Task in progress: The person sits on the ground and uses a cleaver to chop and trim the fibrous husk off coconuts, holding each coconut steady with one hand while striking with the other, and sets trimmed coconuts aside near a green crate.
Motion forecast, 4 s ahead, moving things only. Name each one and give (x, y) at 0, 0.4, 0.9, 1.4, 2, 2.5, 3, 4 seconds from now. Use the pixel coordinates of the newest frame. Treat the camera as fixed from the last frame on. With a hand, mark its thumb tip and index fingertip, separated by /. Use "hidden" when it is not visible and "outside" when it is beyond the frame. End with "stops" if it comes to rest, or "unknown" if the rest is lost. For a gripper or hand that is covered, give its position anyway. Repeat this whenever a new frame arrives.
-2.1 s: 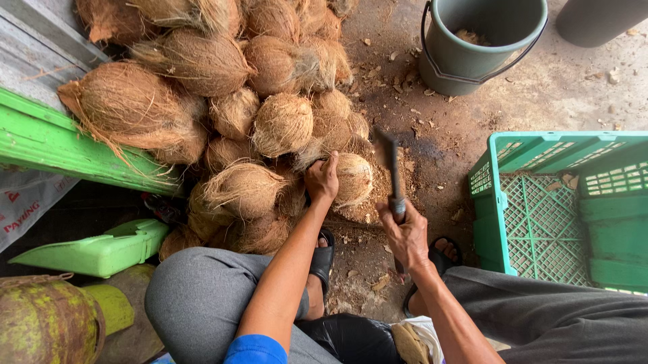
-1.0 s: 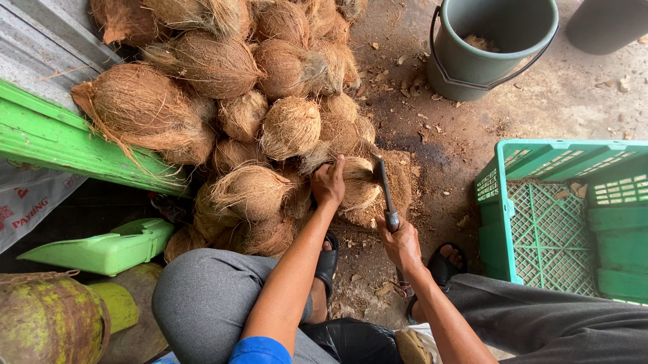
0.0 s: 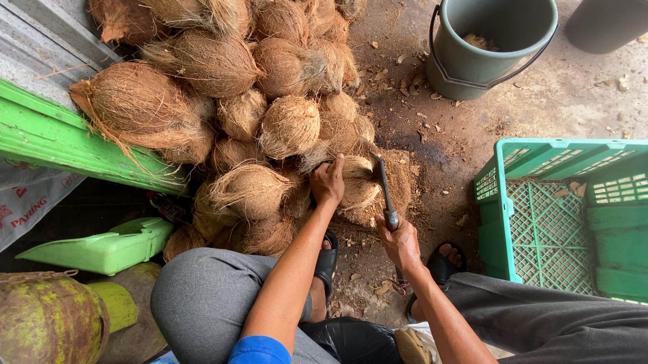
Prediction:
long-handled cleaver: (389, 205) (391, 203) (407, 201) (392, 208) (406, 205) (383, 211) (452, 185) (385, 207)
left hand: (337, 155)/(335, 177) (340, 152)/(336, 174) (341, 156)/(337, 164) (345, 155)/(340, 176) (349, 161)/(343, 180) (340, 155)/(332, 163) (337, 155)/(331, 174) (334, 155)/(332, 171)
right hand: (377, 218)/(387, 234) (377, 218)/(387, 230) (389, 207)/(394, 217) (380, 221)/(383, 233) (390, 216)/(392, 231) (375, 225)/(382, 235) (422, 205)/(424, 201) (379, 215)/(380, 231)

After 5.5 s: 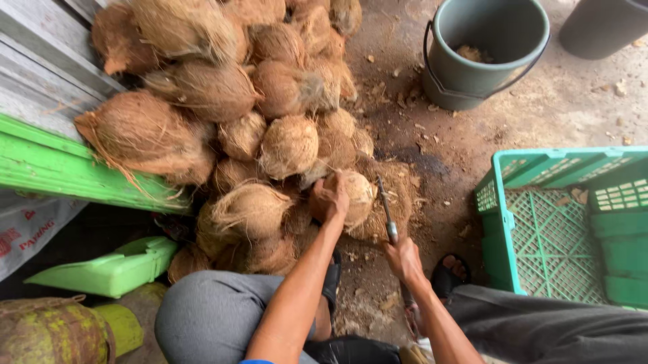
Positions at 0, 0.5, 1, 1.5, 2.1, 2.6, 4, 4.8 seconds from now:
long-handled cleaver: (389, 220) (407, 205) (441, 211) (399, 218) (402, 214) (381, 216) (396, 215) (391, 220)
left hand: (336, 166)/(330, 178) (351, 172)/(331, 174) (341, 173)/(339, 181) (344, 172)/(340, 181) (345, 173)/(337, 180) (341, 178)/(333, 178) (340, 178)/(337, 189) (343, 176)/(338, 184)
right hand: (375, 236)/(388, 243) (394, 228)/(403, 234) (409, 225)/(410, 243) (389, 230)/(384, 230) (381, 228)/(384, 243) (377, 235)/(380, 237) (384, 235)/(391, 240) (382, 245)/(380, 253)

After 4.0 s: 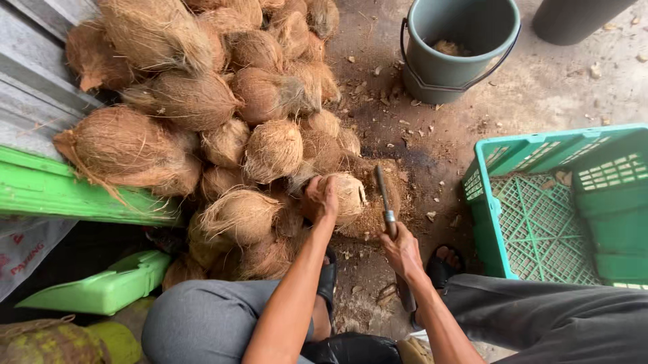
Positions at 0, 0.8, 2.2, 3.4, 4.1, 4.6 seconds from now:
long-handled cleaver: (388, 210) (384, 216) (408, 211) (404, 203) (399, 205) (372, 211)
right hand: (378, 231)/(385, 235) (377, 242)/(375, 250) (381, 222)/(385, 242) (387, 222)/(385, 228) (381, 227)/(385, 242) (376, 231)/(375, 241)

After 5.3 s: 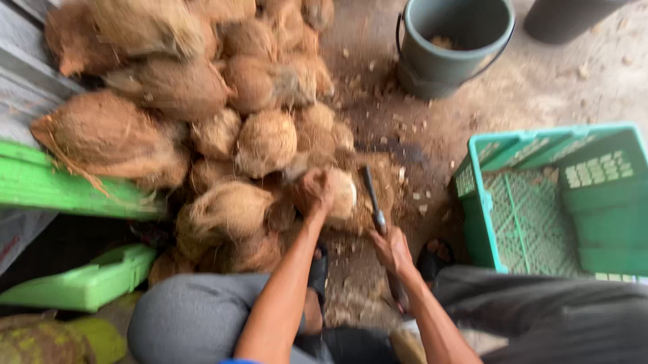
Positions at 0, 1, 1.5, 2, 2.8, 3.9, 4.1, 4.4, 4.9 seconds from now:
long-handled cleaver: (377, 211) (394, 199) (382, 208) (373, 210) (357, 214) (378, 211) (369, 220) (377, 208) (395, 205)
left hand: (326, 167)/(320, 181) (314, 165)/(316, 181) (316, 164)/(310, 177) (315, 160)/(312, 176) (308, 170)/(309, 178) (317, 170)/(316, 186) (314, 166)/(316, 180) (314, 166)/(314, 185) (317, 160)/(318, 182)
right hand: (370, 229)/(381, 240) (375, 214)/(376, 229) (368, 216)/(372, 230) (366, 223)/(368, 232) (355, 231)/(357, 241) (367, 221)/(375, 238) (364, 236)/(366, 244) (367, 224)/(373, 229) (375, 220)/(382, 238)

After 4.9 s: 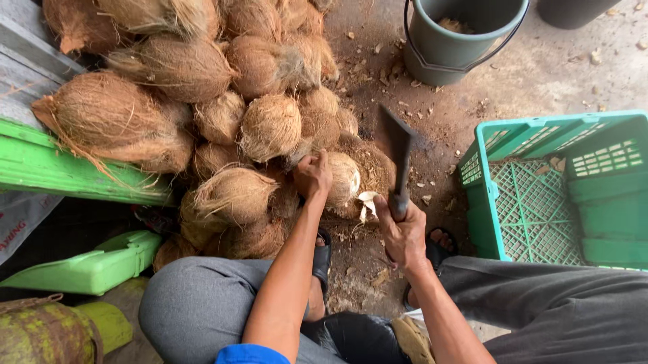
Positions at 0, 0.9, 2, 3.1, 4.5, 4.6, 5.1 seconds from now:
long-handled cleaver: (400, 191) (368, 194) (393, 193) (371, 199) (378, 199) (377, 200) (386, 199)
left hand: (321, 145)/(322, 168) (328, 148)/(321, 166) (317, 138)/(310, 154) (325, 149)/(299, 155) (326, 156)/(304, 164) (320, 157)/(292, 169) (328, 157)/(299, 161)
right hand: (379, 206)/(385, 224) (369, 213)/(375, 228) (375, 207)/(382, 222) (365, 210)/(368, 221) (369, 219)/(379, 230) (366, 219)/(375, 226) (377, 214)/(380, 219)

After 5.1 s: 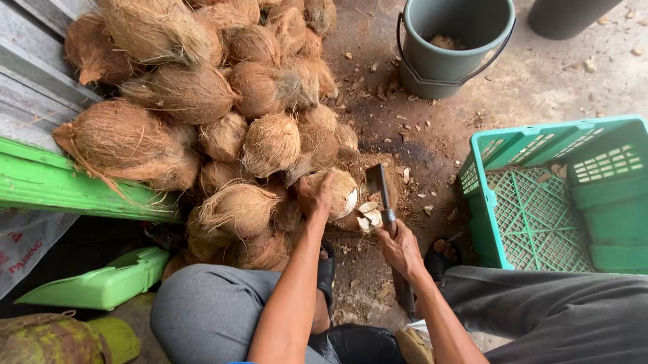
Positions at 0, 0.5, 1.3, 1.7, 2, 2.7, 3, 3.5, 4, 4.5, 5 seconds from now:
long-handled cleaver: (388, 210) (390, 203) (401, 199) (394, 204) (388, 202) (379, 211) (395, 197) (406, 192) (374, 203) (372, 214) (396, 192)
left hand: (330, 171)/(302, 175) (323, 163)/(309, 176) (327, 170)/(314, 180) (327, 169)/(315, 179) (327, 169)/(315, 180) (328, 169)/(314, 174) (330, 177)/(309, 174) (319, 167)/(296, 176) (316, 166)/(303, 176) (318, 167)/(305, 178) (318, 164)/(312, 174)
right hand: (379, 225)/(383, 230) (372, 220)/(375, 230) (376, 216)/(381, 233) (375, 212)/(379, 229) (372, 214)/(377, 229) (370, 231)/(377, 231) (384, 214)/(389, 223) (384, 215)/(383, 230) (371, 224)/(365, 220) (364, 228)/(368, 238) (380, 216)/(385, 225)

